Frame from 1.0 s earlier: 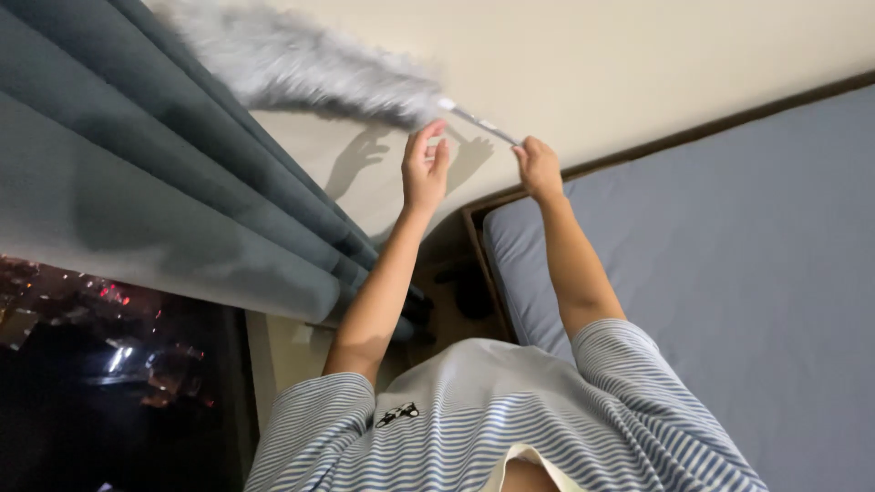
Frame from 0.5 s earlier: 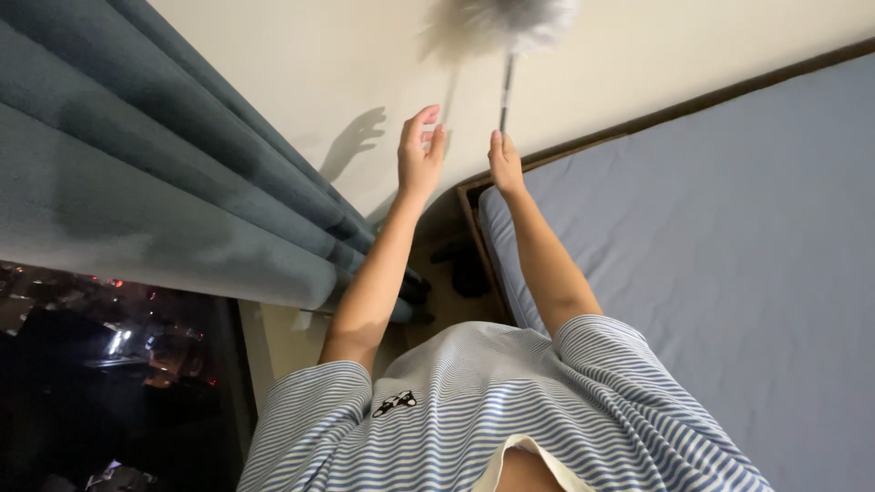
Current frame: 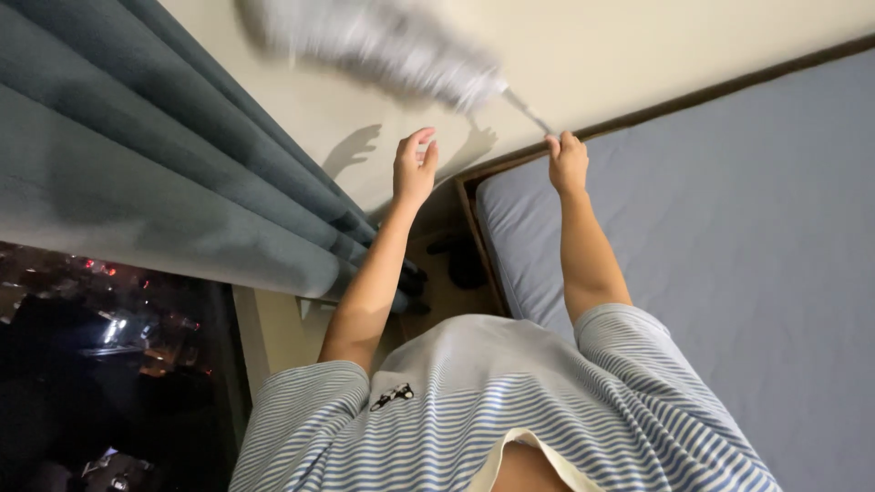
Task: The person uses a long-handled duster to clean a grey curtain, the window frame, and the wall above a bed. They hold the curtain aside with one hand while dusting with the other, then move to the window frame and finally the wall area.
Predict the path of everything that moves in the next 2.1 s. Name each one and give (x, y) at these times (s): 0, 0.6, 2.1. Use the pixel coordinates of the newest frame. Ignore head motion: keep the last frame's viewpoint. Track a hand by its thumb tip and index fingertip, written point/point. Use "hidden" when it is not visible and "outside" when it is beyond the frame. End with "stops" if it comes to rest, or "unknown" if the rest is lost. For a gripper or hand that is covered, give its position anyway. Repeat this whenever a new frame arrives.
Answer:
grey fluffy long-handled duster: (444, 75) (535, 20) (559, 13)
left hand: (436, 143)/(432, 127) (463, 144)/(451, 124) (500, 96)/(493, 110)
right hand: (545, 134)/(556, 144) (452, 153)/(445, 158) (628, 134)/(629, 128)

